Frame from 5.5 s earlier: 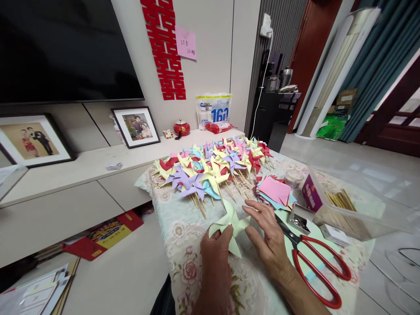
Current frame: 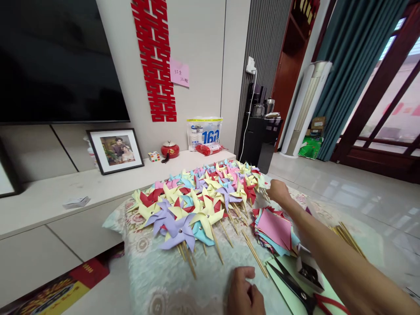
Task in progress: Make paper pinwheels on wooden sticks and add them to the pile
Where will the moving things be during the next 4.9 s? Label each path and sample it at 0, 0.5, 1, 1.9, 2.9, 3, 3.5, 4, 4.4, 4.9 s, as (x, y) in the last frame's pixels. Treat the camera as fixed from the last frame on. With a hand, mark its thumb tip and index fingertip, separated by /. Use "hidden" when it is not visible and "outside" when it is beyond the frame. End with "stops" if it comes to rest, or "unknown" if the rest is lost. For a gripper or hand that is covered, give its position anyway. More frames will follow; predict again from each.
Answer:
pink paper square: (275, 227) (275, 227) (275, 227) (273, 224) (271, 222) (271, 222) (271, 222) (271, 222) (272, 220) (265, 247)
left hand: (257, 285)/(254, 276) (254, 289)/(251, 278) (252, 292)/(250, 277) (252, 294)/(251, 279) (252, 292)/(251, 278) (252, 293)/(252, 279) (252, 293)/(252, 279) (251, 292)/(251, 279) (251, 293)/(252, 280) outside/(227, 284)
right hand: (262, 186)/(265, 183) (293, 230)/(287, 225) (274, 241)/(270, 231) (275, 238)/(271, 229) (274, 236)/(273, 226) (274, 236)/(272, 226) (274, 237)/(272, 226) (274, 236)/(271, 227) (278, 232)/(275, 235) (283, 270)/(277, 271)

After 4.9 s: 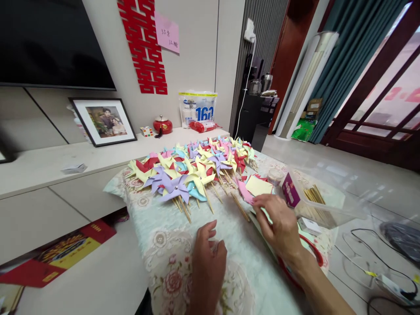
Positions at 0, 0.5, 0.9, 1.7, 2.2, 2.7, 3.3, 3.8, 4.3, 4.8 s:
pink paper square: (245, 192) (223, 261) (222, 258) (218, 248) (217, 249) (216, 250) (215, 253) (217, 253) (219, 254) (221, 252)
left hand: (219, 241)/(215, 224) (207, 279)/(210, 245) (206, 276)/(211, 239) (207, 254)/(208, 240) (204, 254)/(206, 242) (205, 257)/(211, 252) (212, 288)/(222, 266) (211, 291)/(220, 268) (206, 295)/(213, 272) (207, 301)/(215, 280)
right hand: (258, 207)/(253, 208) (244, 270)/(235, 267) (237, 277)/(228, 253) (228, 245)/(226, 226) (226, 248)/(224, 229) (226, 251)/(220, 244) (235, 270)/(219, 262) (242, 277)/(225, 264) (249, 254)/(238, 243) (234, 259)/(232, 239)

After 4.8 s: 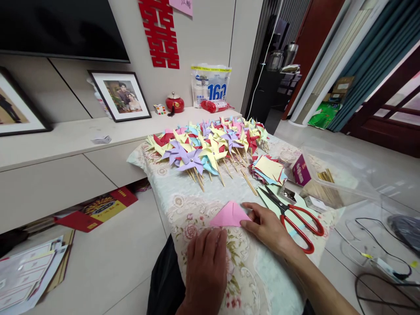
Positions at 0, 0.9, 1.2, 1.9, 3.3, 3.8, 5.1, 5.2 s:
pink paper square: (231, 215) (239, 239) (237, 237) (233, 232) (231, 232) (233, 231) (231, 238) (231, 238)
left hand: (219, 247)/(226, 233) (235, 245)/(233, 231) (227, 252)/(238, 242) (222, 242)/(226, 248) (230, 257)/(233, 246) (233, 268)/(235, 246) (222, 264)/(225, 238) (220, 262)/(225, 237)
right hand: (241, 221)/(240, 207) (256, 245)/(245, 224) (251, 244)/(241, 247) (238, 237)/(241, 244) (243, 237)/(234, 226) (245, 258)/(231, 244) (239, 236)/(245, 238) (239, 235)/(246, 239)

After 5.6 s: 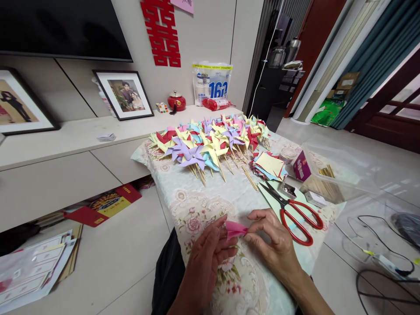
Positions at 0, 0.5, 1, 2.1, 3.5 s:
pink paper square: (235, 229) (232, 243) (233, 246) (228, 247) (228, 237)
left hand: (217, 226)/(226, 219) (232, 234)/(233, 227) (229, 234)/(233, 225) (230, 239)/(231, 232) (231, 234)/(227, 235)
right hand: (248, 231)/(248, 237) (248, 233)/(239, 239) (251, 232)/(240, 245) (240, 253)/(228, 234) (301, 217)/(298, 216)

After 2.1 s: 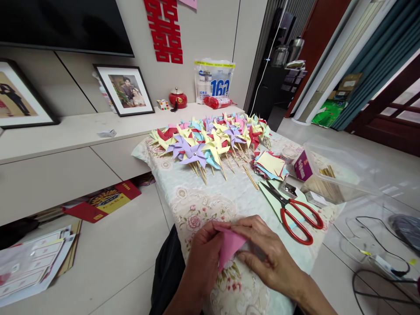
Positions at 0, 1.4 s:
pink paper square: (230, 244) (229, 235)
right hand: (241, 251)/(230, 231) (302, 217)/(298, 215)

